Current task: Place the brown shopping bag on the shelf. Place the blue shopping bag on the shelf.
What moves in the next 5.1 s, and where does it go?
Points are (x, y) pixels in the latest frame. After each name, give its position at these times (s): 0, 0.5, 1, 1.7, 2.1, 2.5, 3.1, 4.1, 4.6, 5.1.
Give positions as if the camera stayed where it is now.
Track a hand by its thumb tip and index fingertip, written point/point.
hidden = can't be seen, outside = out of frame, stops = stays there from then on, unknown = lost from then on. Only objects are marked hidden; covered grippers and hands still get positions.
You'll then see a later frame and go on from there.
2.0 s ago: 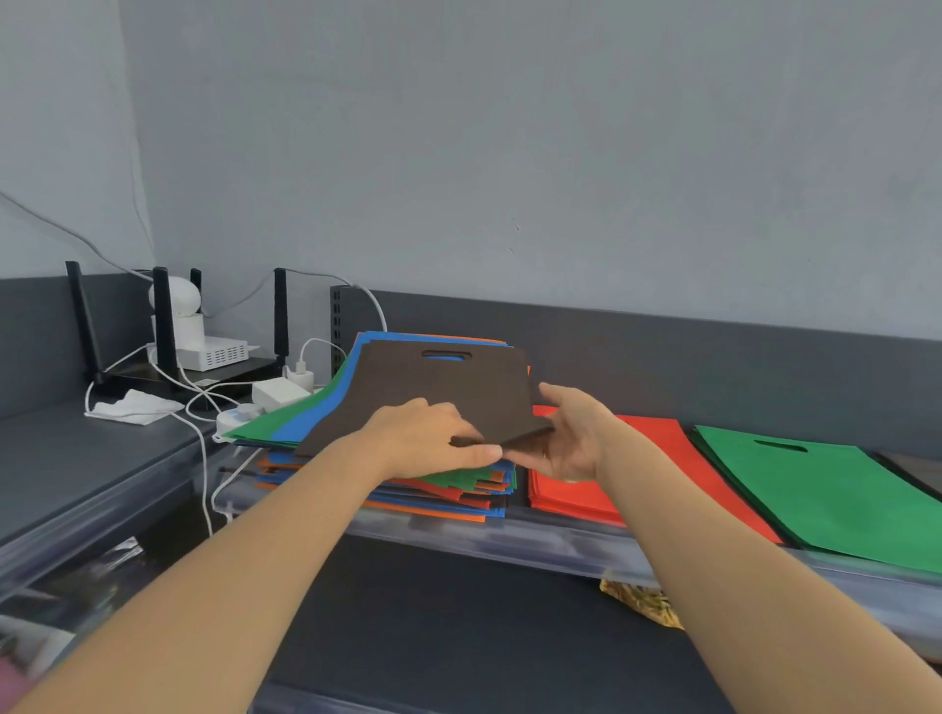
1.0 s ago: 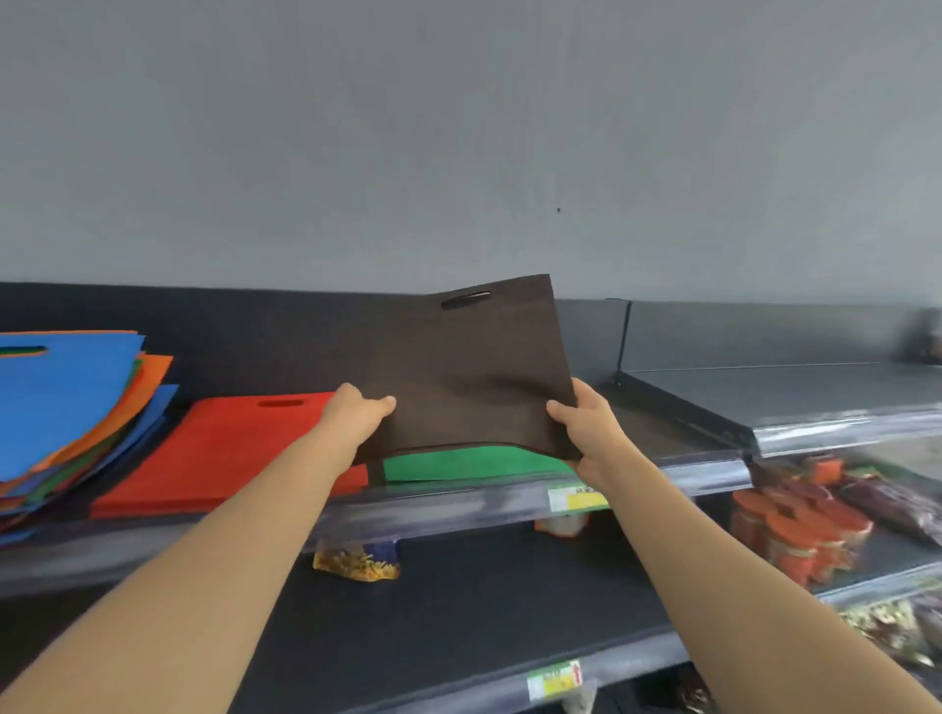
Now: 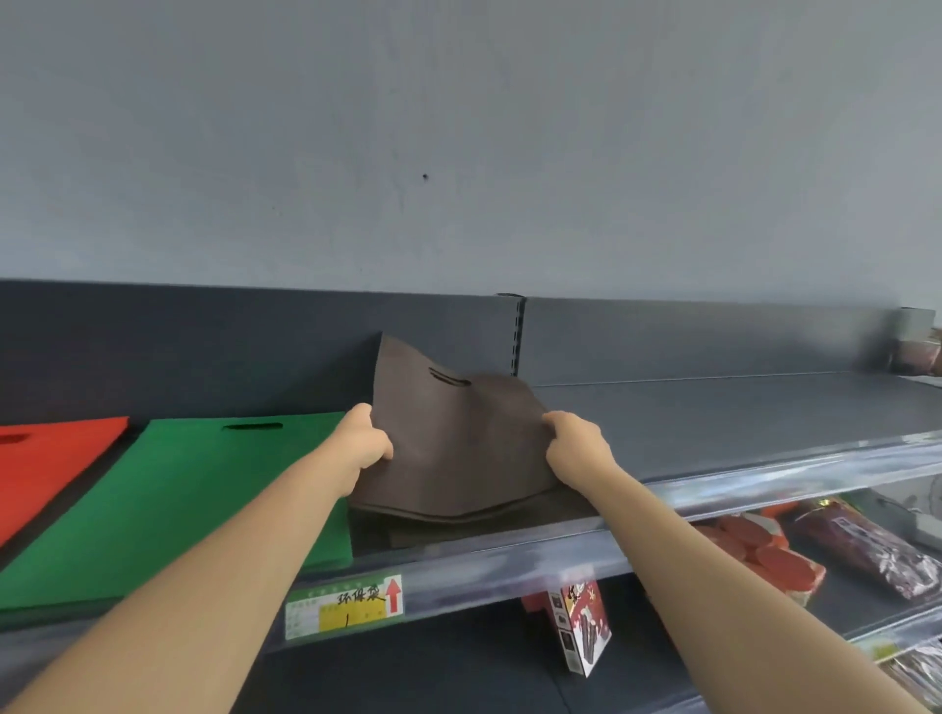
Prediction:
brown shopping bag: (458, 440) (468, 464) (462, 464) (466, 475) stops
left hand: (384, 453)/(382, 420) (393, 484)/(395, 442) (433, 492)/(424, 460) outside outside unknown
right hand: (565, 444)/(544, 419) (579, 470)/(567, 467) (509, 473)/(515, 463) (91, 483)/(100, 458) outside outside outside outside outside (233, 449)/(214, 421)

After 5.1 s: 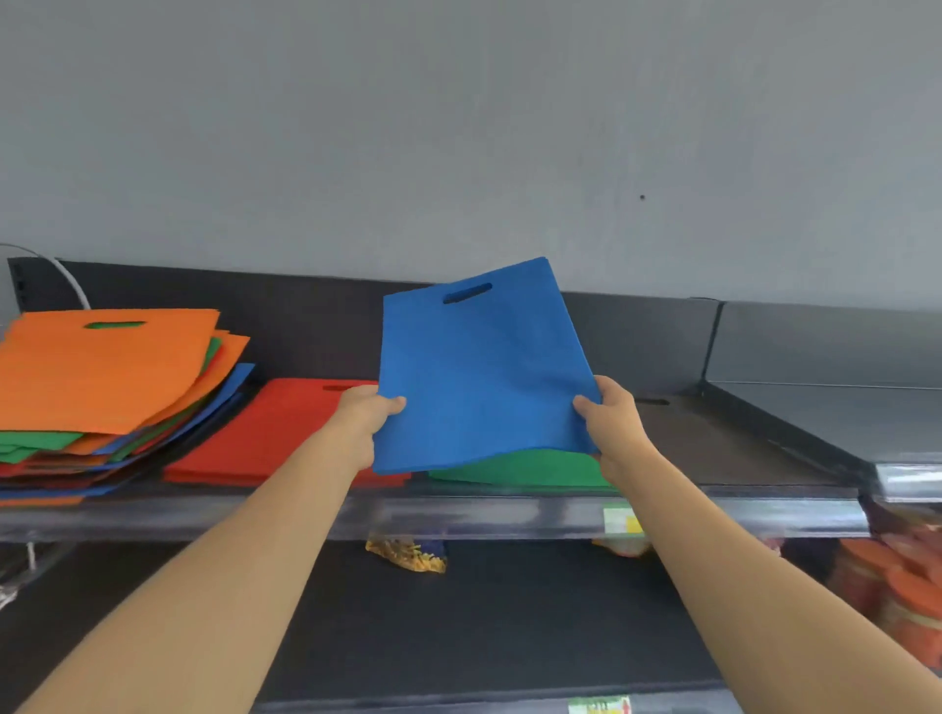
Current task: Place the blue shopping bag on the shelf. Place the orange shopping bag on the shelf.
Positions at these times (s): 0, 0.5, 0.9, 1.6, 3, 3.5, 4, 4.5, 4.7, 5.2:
blue shopping bag: (483, 374) (634, 392) (733, 392) (793, 425) (796, 405) stops
orange shopping bag: (100, 368) (100, 368) (100, 368) (100, 368) (100, 368) (100, 368) (100, 368) (123, 368) (134, 368) (141, 355)
left hand: (404, 403)/(405, 397) (587, 364)/(585, 371) (697, 378)/(692, 360) (778, 424)/(784, 413) (598, 423)/(578, 399) (231, 461)/(227, 464) outside (9, 426)/(30, 396) (11, 414)/(24, 415) outside
right hand: (580, 398)/(566, 379) (741, 401)/(731, 403) (862, 394)/(852, 391) (935, 423)/(909, 414) (657, 404)/(630, 384) (347, 425)/(332, 408) (63, 401)/(49, 386) (71, 432)/(42, 412) (98, 413)/(63, 417) (148, 334)/(157, 366)

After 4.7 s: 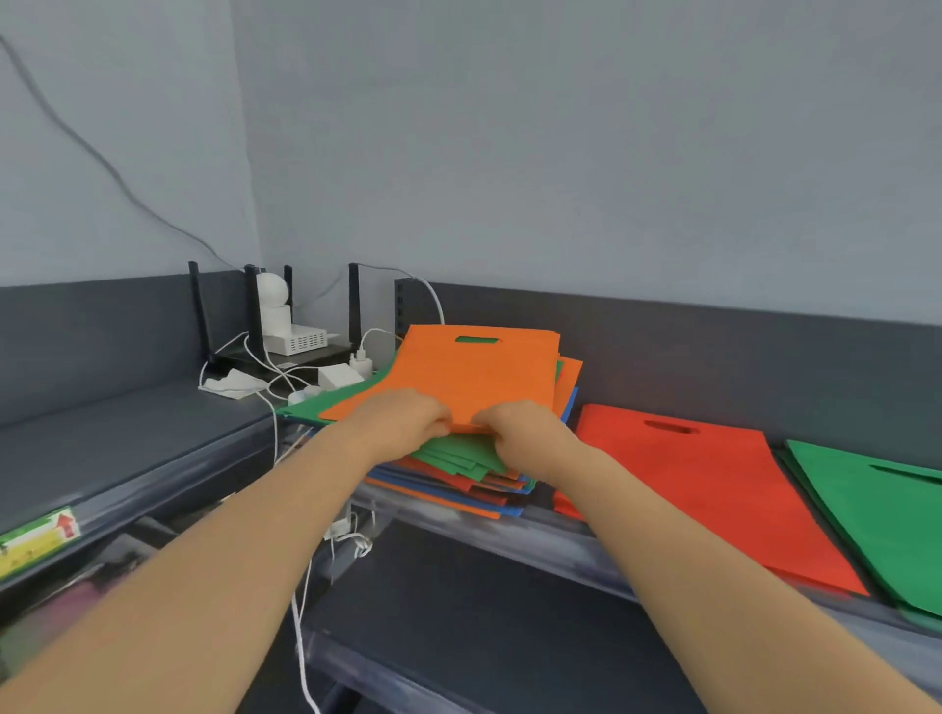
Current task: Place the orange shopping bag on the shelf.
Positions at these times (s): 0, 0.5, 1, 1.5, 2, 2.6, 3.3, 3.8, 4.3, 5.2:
orange shopping bag: (465, 377) (472, 366) (480, 366) (478, 397) (498, 364) (718, 382) outside outside hidden hidden
left hand: (449, 423)/(448, 424) (409, 392)/(420, 392) (471, 403)/(474, 403) (511, 411)/(496, 435) (454, 392)/(449, 376) (609, 420)/(593, 382) outside outside outside outside
right hand: (505, 433)/(472, 429) (546, 361)/(539, 391) (540, 397)/(535, 392) (547, 440)/(540, 427) (570, 398)/(553, 373) (841, 432)/(820, 417) outside outside unknown

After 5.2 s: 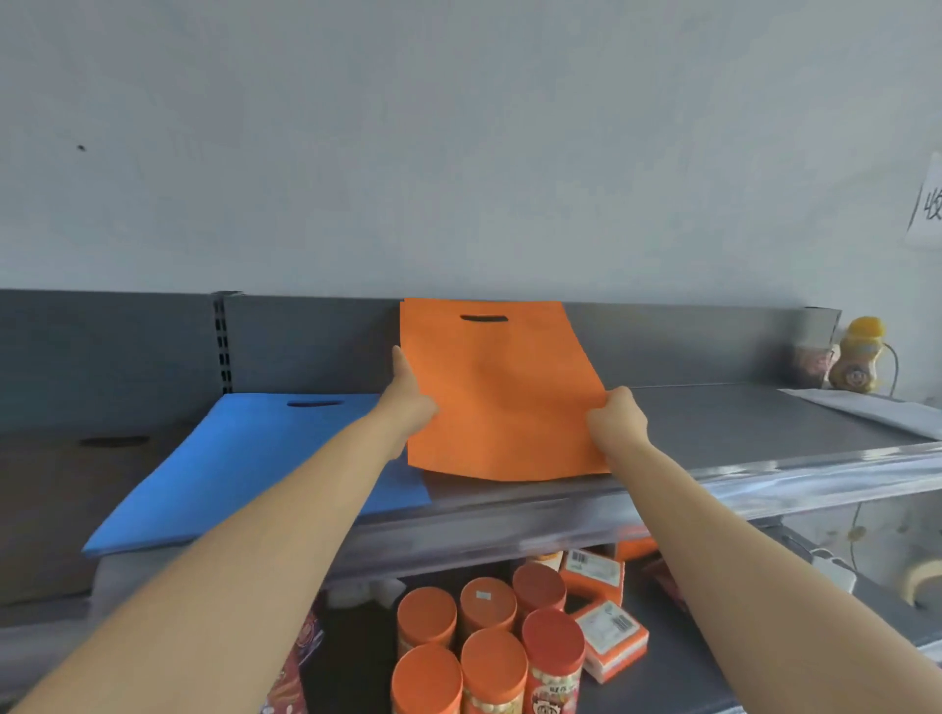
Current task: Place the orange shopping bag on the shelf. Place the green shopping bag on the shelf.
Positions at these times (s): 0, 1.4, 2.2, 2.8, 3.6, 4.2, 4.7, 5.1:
orange shopping bag: (500, 392) (522, 406) stops
left hand: (434, 405)/(402, 347) outside unknown
right hand: (605, 417)/(600, 407) outside/(20, 434) outside unknown

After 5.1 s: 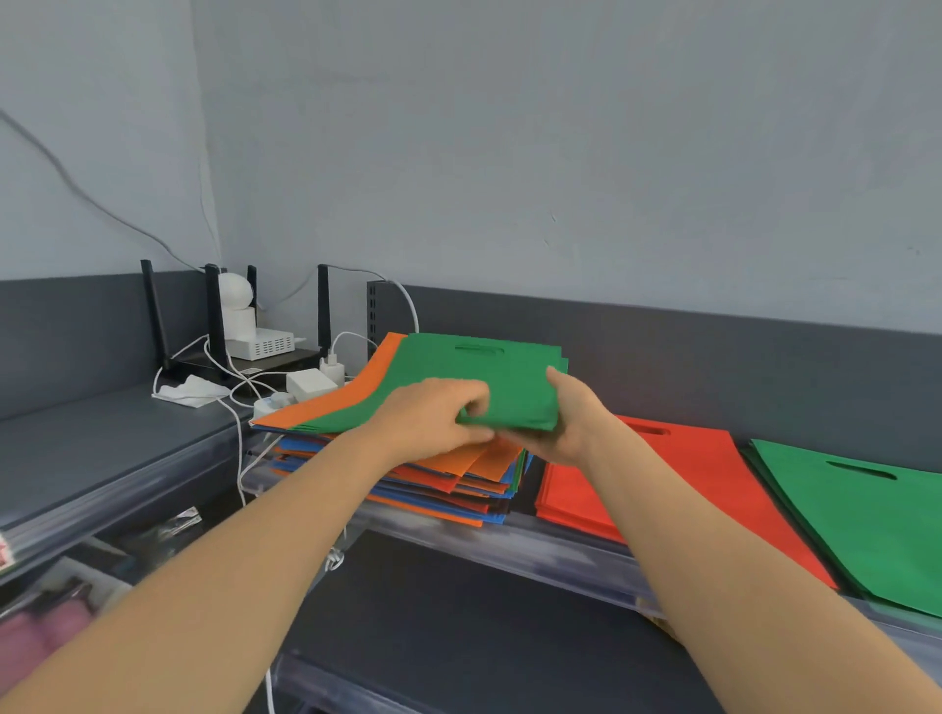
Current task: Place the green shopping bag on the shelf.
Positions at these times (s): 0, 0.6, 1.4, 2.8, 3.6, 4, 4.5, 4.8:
bunch of green shopping bags: (464, 380) (499, 362) (517, 375) (504, 396) (822, 450) (894, 487) (841, 516) (835, 513)
left hand: (496, 428)/(475, 417) (437, 377)/(418, 373) (405, 376)/(389, 361) (415, 395)/(404, 344) (814, 431)/(736, 439) (862, 474)/(824, 454) (829, 498)/(811, 461) (851, 479)/(805, 459)
right hand: (535, 372)/(510, 393) (570, 405)/(565, 386) (572, 417)/(567, 397) (559, 446)/(549, 426) outside outside outside outside

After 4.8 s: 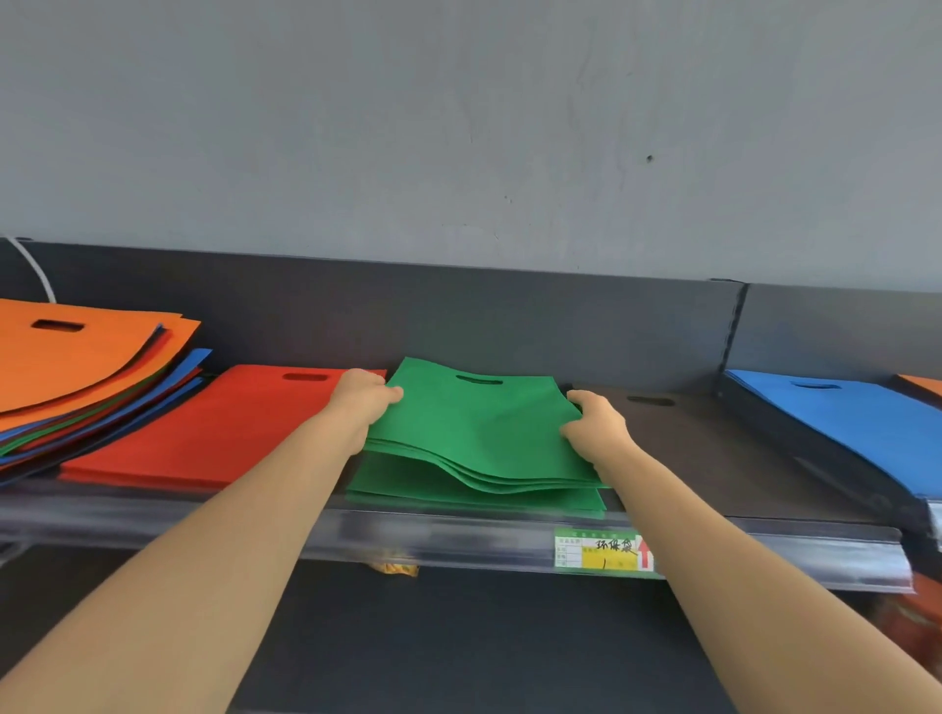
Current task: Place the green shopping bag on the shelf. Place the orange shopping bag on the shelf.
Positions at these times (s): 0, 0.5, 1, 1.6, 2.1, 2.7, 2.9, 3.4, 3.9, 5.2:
orange shopping bag: (56, 350) (56, 350) (56, 350) (56, 350) (56, 350) (85, 361) (88, 362) (130, 362) (136, 358) (137, 349)
left hand: (398, 395)/(384, 383) (393, 427)/(378, 398) (382, 447)/(390, 426) (380, 431)/(391, 406) (6, 400)/(36, 385) outside outside outside outside outside
right hand: (579, 428)/(575, 388) (562, 447)/(565, 432) (546, 459)/(551, 464) (449, 432)/(452, 410) (115, 403)/(136, 380) outside outside outside outside outside/(13, 307)

